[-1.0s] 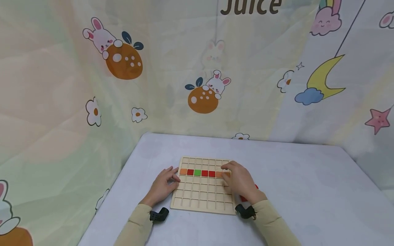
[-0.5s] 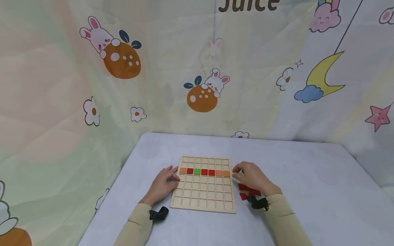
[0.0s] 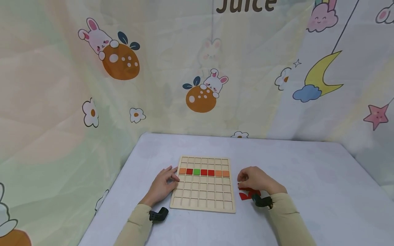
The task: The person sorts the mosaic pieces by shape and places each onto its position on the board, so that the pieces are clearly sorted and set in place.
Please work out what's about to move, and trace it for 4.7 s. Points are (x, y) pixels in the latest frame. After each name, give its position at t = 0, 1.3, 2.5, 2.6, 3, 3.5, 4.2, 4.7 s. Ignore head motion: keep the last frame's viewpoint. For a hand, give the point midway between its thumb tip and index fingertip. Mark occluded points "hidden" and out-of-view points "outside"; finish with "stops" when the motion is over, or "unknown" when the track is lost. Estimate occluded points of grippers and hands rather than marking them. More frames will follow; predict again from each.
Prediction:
red quarter-circle tile: (241, 187) (237, 176) (233, 174) (232, 176) (228, 179) stops
right hand: (240, 185) (239, 180) (235, 177) (234, 178) (230, 181) (229, 182) (232, 179) (247, 175)

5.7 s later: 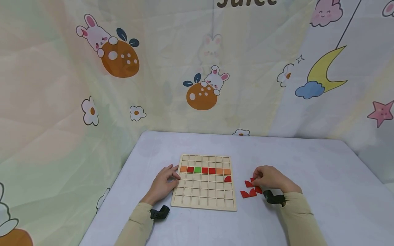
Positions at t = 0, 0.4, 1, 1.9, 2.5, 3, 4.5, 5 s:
red quarter-circle tile: (253, 180) (252, 178) (249, 174) (245, 174) (241, 173) (236, 173) (223, 177) (221, 178)
right hand: (256, 183) (255, 182) (252, 178) (248, 177) (243, 175) (238, 175) (225, 179) (222, 180)

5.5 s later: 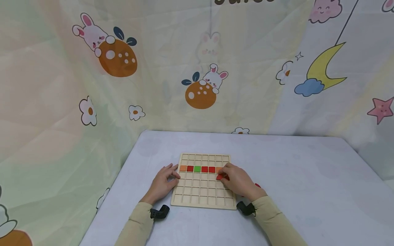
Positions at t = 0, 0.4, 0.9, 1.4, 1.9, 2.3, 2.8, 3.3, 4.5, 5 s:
right hand: (221, 179) (221, 179) (224, 176) (235, 171) (240, 173) (245, 176) (249, 177) (250, 185) (248, 181) (248, 179)

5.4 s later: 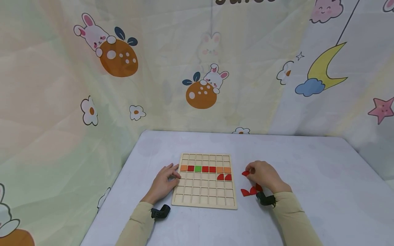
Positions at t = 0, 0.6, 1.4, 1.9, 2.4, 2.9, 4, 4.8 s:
red quarter-circle tile: (245, 174) (244, 174) (238, 171) (236, 170) (231, 171) (226, 171) (213, 176) (213, 177)
right hand: (249, 176) (248, 177) (242, 173) (238, 172) (233, 173) (227, 174) (215, 178) (214, 178)

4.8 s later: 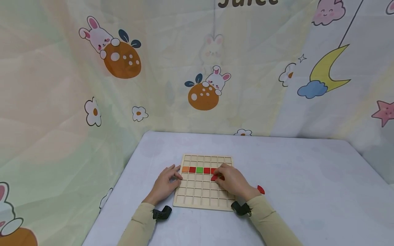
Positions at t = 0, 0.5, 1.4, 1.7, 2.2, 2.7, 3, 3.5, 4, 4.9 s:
red quarter-circle tile: (246, 195) (246, 195) (246, 195) (246, 195) (246, 195) (246, 193) (246, 192) (245, 193) (244, 189) (238, 184)
right hand: (216, 179) (218, 178) (235, 184) (241, 186) (246, 187) (248, 196) (248, 197) (248, 197) (247, 192) (240, 187)

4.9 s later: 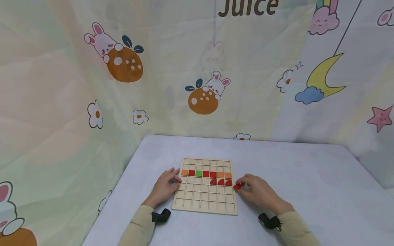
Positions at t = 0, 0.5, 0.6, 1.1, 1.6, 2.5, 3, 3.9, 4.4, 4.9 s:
red quarter-circle tile: (237, 187) (230, 182) (228, 182) (220, 182) (214, 180) (208, 180) stops
right hand: (239, 190) (232, 185) (230, 184) (222, 184) (216, 182) (210, 182) (208, 182) (207, 182) (207, 182) (212, 186)

